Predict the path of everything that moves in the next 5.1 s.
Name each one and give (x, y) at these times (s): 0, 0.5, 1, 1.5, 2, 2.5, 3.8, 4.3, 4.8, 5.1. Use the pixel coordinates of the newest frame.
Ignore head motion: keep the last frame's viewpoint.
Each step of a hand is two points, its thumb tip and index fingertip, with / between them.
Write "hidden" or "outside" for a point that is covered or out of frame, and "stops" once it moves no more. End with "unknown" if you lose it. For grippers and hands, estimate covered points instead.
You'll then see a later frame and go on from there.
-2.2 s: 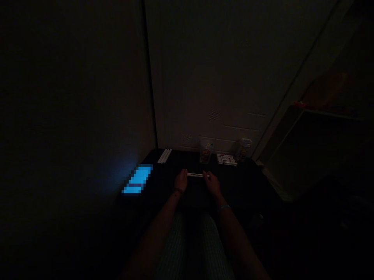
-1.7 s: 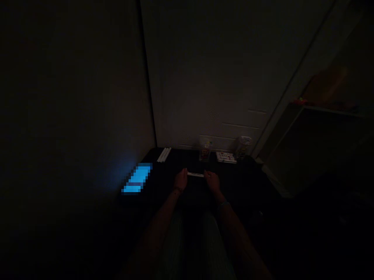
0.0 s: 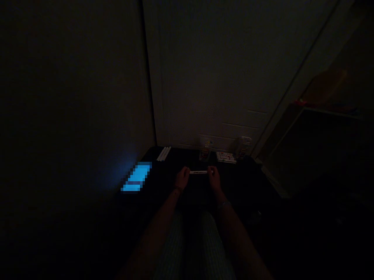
left hand: (190, 170)/(191, 173) (200, 178)/(200, 178) (199, 177)/(199, 178) (201, 181)/(200, 178) (200, 181)/(199, 179) (196, 177)/(197, 172) (194, 172)/(194, 169) (199, 176)/(201, 172) (202, 181)/(204, 177) (201, 180)/(205, 174)
right hand: (210, 169)/(209, 169) (205, 162)/(201, 163) (201, 170)/(198, 167) (203, 169)/(198, 168) (202, 170)/(198, 169) (197, 176)/(197, 172) (205, 172)/(204, 166) (201, 175)/(201, 171) stops

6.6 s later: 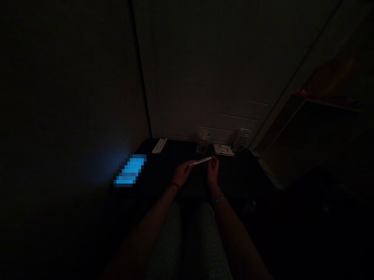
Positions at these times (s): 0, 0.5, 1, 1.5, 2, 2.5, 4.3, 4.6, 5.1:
white marker pen: (201, 161) (199, 162) (197, 161) (196, 161) (212, 121) hidden hidden hidden hidden
white marker pen: (162, 146) (162, 146) (162, 146) (162, 146) (162, 146) (162, 146) (194, 163) (193, 165) (196, 166)
left hand: (193, 167)/(196, 161) (189, 163)/(192, 161) (186, 161)/(188, 159) (184, 161)/(185, 159) (185, 162)/(185, 158) (188, 164)/(187, 158) (182, 162)/(183, 160) (182, 162)/(182, 160) (186, 164)/(187, 167)
right hand: (210, 162)/(212, 157) (212, 161)/(210, 159) (209, 162)/(209, 159) (208, 162)/(206, 160) (225, 114)/(223, 113) (203, 130)/(204, 130) (212, 162)/(206, 162) (205, 164)/(200, 165) (208, 165)/(205, 166)

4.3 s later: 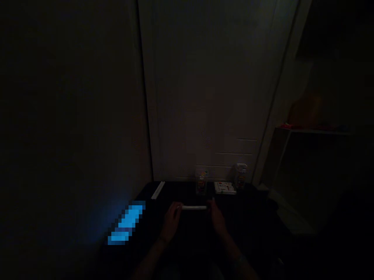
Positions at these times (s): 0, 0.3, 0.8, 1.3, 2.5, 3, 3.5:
left hand: (181, 207)/(183, 205) (182, 207)/(183, 204) (186, 209)/(188, 212) stops
right hand: (213, 204)/(208, 204) (206, 207)/(202, 209) (210, 208)/(207, 209) (206, 207)/(204, 206) (205, 209)/(204, 212) stops

